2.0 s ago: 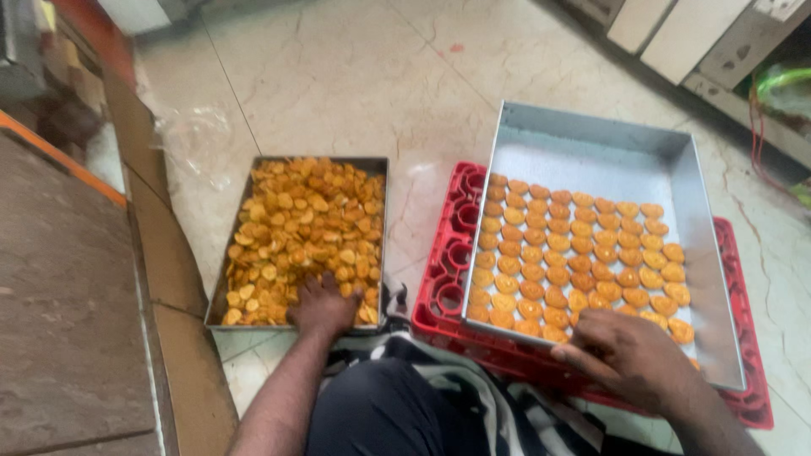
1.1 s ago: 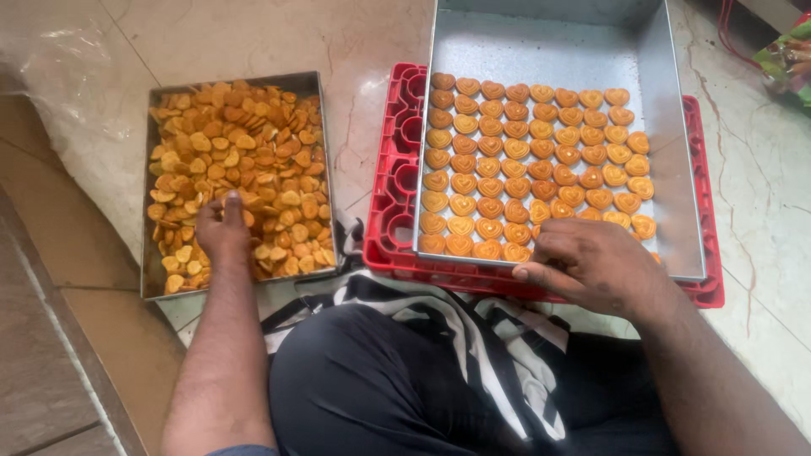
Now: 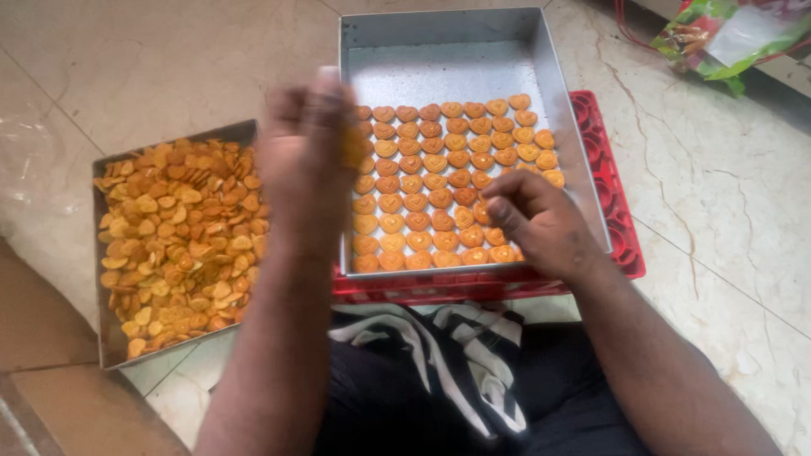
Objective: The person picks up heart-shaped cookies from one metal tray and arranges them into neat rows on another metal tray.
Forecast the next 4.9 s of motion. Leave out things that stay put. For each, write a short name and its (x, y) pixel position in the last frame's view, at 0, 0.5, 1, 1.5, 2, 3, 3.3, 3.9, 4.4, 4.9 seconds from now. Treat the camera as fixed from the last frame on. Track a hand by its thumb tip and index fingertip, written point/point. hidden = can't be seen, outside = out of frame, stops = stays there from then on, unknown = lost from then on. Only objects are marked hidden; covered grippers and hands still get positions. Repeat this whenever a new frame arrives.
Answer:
handful of heart-shaped cookies: (351, 143) (502, 202) (470, 185) (467, 187) (454, 178) (465, 185) (485, 201) (485, 200) (481, 196) (476, 192)
heart-shaped cookie: hidden (535, 203) (559, 188) (540, 214) hidden hidden hidden hidden hidden hidden
heart-shaped cookie: hidden hidden hidden hidden hidden hidden hidden (579, 184) (555, 233) (552, 241)
left hand: (329, 94)/(332, 109) (496, 164)/(500, 177) (464, 146)/(463, 162) (462, 146)/(463, 166) (449, 137)/(451, 158) (466, 143)/(464, 163) (494, 152)/(489, 185) (526, 182)/(509, 206) (522, 176)/(504, 202) (515, 172)/(502, 197)
right hand: (490, 203)/(485, 197) (556, 216)/(557, 200) (570, 193)/(559, 175) (543, 213)/(524, 202) (541, 244)/(530, 232) (534, 242)/(527, 234) (519, 220)/(513, 188) (592, 191)/(579, 175) (569, 243)/(555, 234) (565, 249)/(546, 237)

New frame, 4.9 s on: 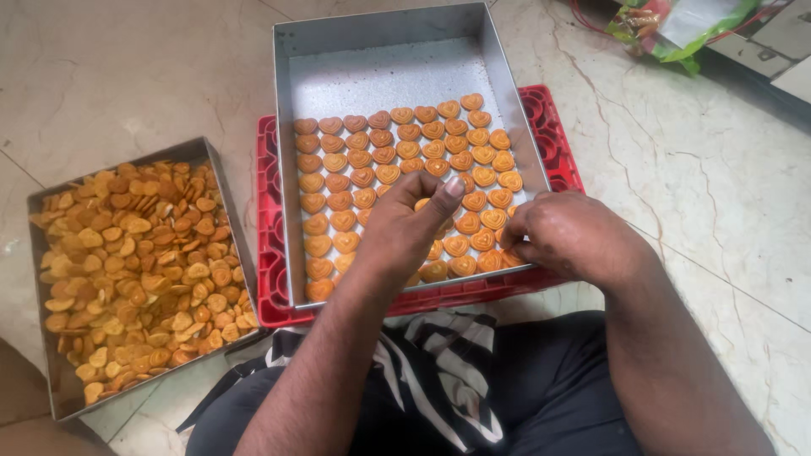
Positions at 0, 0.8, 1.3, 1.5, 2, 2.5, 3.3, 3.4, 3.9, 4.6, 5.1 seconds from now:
handful of heart-shaped cookies: (423, 205) (471, 236) (464, 242) (429, 233) (245, 213) (252, 207) (317, 203) (321, 201) (309, 194) (272, 203) (269, 204)
heart-shaped cookie: hidden hidden (481, 216) (480, 214) (324, 251) (327, 245) hidden hidden hidden (323, 267) (323, 267)
heart-shaped cookie: hidden hidden hidden hidden hidden hidden hidden hidden hidden (338, 226) (348, 245)
left hand: (459, 183)/(452, 207) (455, 195)/(482, 219) (468, 189)/(473, 220) (432, 175)/(432, 199) (214, 164)/(219, 178) (220, 164)/(229, 178) (337, 175)/(335, 186) (332, 173)/(330, 185) (324, 173)/(324, 181) (248, 168)/(269, 184) (250, 168)/(267, 184)
right hand: (523, 254)/(505, 242) (481, 255)/(469, 213) (492, 217)/(482, 200) (489, 226)/(484, 205) (335, 251)/(338, 239) (333, 261)/(339, 247) (349, 226)/(353, 195) (348, 218)/(348, 191) (350, 218)/(354, 200) (348, 234)/(339, 217) (344, 248)/(362, 235)

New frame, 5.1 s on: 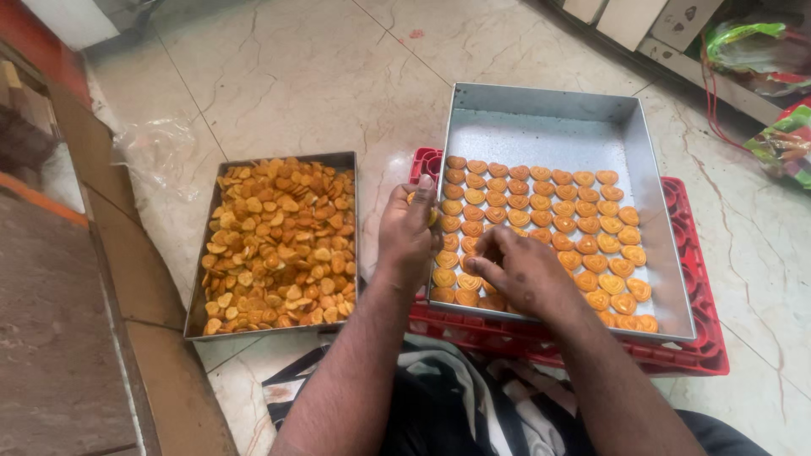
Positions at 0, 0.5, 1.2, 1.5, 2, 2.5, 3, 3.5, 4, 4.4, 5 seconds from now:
handful of heart-shaped cookies: (426, 212) (428, 210) (429, 213) (470, 214) (484, 234) hidden hidden hidden (455, 243) stops
heart-shaped cookie: (470, 263) (470, 276) (469, 280) (469, 280) (469, 280) (469, 280) (469, 280) (469, 280) hidden hidden hidden
heart-shaped cookie: hidden hidden hidden hidden hidden (513, 260) (497, 276) stops
heart-shaped cookie: hidden hidden hidden hidden hidden hidden hidden hidden (468, 264) (507, 240) (521, 278)
left hand: (424, 180)/(427, 195) (428, 181)/(431, 194) (415, 188)/(435, 194) (477, 210)/(465, 201) (517, 230)/(492, 223) (479, 206)/(475, 217) (469, 199)/(473, 208) (471, 200)/(472, 211) (406, 196)/(451, 206) (432, 190)/(460, 205) (456, 195)/(467, 208)
right hand: (469, 265)/(483, 259) (474, 270)/(477, 269) (476, 272)/(477, 267) (472, 248)/(490, 205) (498, 243)/(506, 222) (503, 258)/(504, 255) (507, 271)/(512, 268) (503, 276)/(508, 273) (469, 292)/(475, 259) (513, 250)/(512, 240) (530, 277)/(532, 270)

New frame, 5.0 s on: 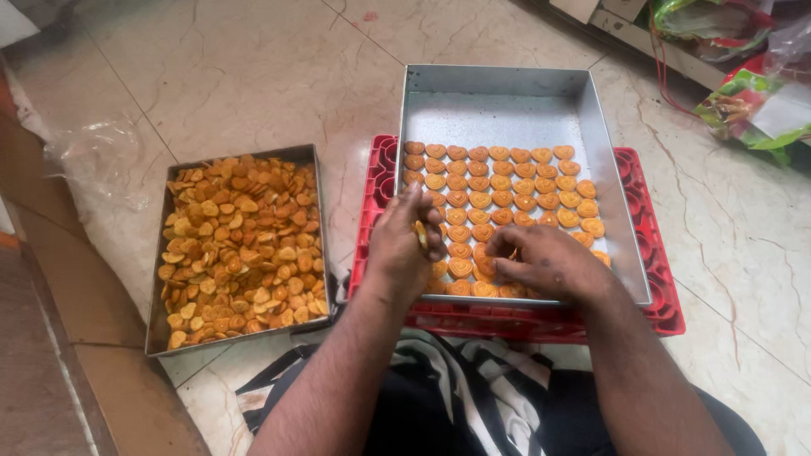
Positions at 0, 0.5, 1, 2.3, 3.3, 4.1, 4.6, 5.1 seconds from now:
handful of heart-shaped cookies: (421, 234) (419, 230) (440, 245) (433, 241) (426, 238) hidden hidden hidden
heart-shaped cookie: hidden hidden (475, 250) (511, 269) (508, 272) (521, 273) stops
left hand: (413, 186)/(426, 199) (397, 182)/(425, 200) (400, 193)/(447, 207) (417, 189)/(443, 207) (390, 177)/(433, 195) (316, 294)/(273, 270) (300, 286)/(275, 280) (210, 240)/(212, 253)
right hand: (494, 264)/(496, 256) (494, 269)/(494, 257) (472, 263)/(474, 247) (517, 267)/(514, 259) (510, 263)/(506, 256) (514, 250)/(521, 244) stops

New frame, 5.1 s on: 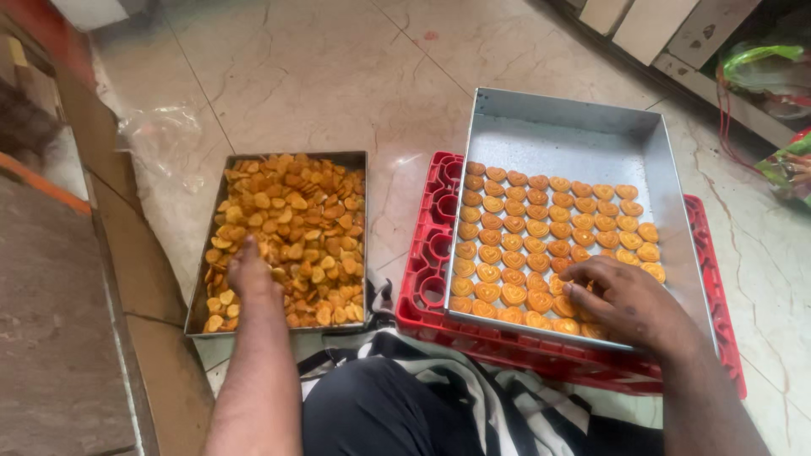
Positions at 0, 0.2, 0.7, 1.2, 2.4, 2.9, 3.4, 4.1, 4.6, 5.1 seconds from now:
handful of heart-shaped cookies: (269, 260) (291, 273) (417, 146) (590, 245) (552, 270) (545, 243) (547, 239) (577, 269) (567, 253) (567, 251)
heart-shaped cookie: hidden hidden hidden (653, 266) (629, 274) (605, 299) (600, 308) stops
heart-shaped cookie: hidden hidden hidden hidden hidden hidden hidden (619, 275) (636, 281) (632, 311)
left hand: (257, 230)/(255, 244) (274, 249)/(281, 252) (448, 135)/(431, 134) (624, 240)/(613, 247) (550, 281)/(534, 269) (580, 251)/(559, 251) (582, 242)/(564, 242) (612, 273)/(592, 273) (604, 248)/(592, 260) (605, 250)/(590, 259)
right hand: (565, 285)/(569, 280) (567, 286)/(572, 281) (588, 272)/(587, 246) (643, 286)/(654, 255) (622, 282)/(610, 267) (615, 298)/(610, 289) (605, 305)/(602, 299) (616, 292)/(622, 253) (649, 291)/(646, 277) (641, 311)/(633, 298)

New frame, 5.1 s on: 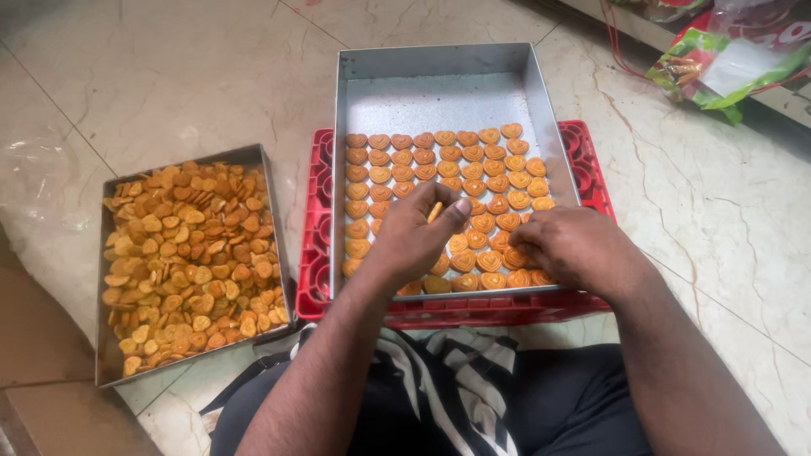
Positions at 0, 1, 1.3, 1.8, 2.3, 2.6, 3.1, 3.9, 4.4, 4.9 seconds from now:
handful of heart-shaped cookies: (435, 212) (429, 214) (463, 242) (459, 242) hidden hidden hidden (466, 221) (403, 207) (348, 194)
heart-shaped cookie: hidden hidden hidden (562, 211) (548, 246) (546, 257) (543, 256) (546, 256) hidden hidden
left hand: (466, 203)/(461, 215) (416, 165)/(441, 193) (457, 188)/(474, 211) (464, 191)/(465, 218) (466, 195)/(465, 213) (466, 195)/(465, 213) (468, 194)/(467, 215) (465, 215)/(468, 196) (324, 163)/(354, 173) (336, 158)/(344, 169)
right hand: (523, 253)/(517, 241) (509, 238)/(504, 219) (474, 261)/(471, 241) (572, 216)/(563, 203) (561, 248)/(550, 235) (556, 251)/(549, 242) (549, 253)/(549, 248) (548, 208)/(558, 196) (344, 200)/(346, 181) (369, 182)/(363, 175)

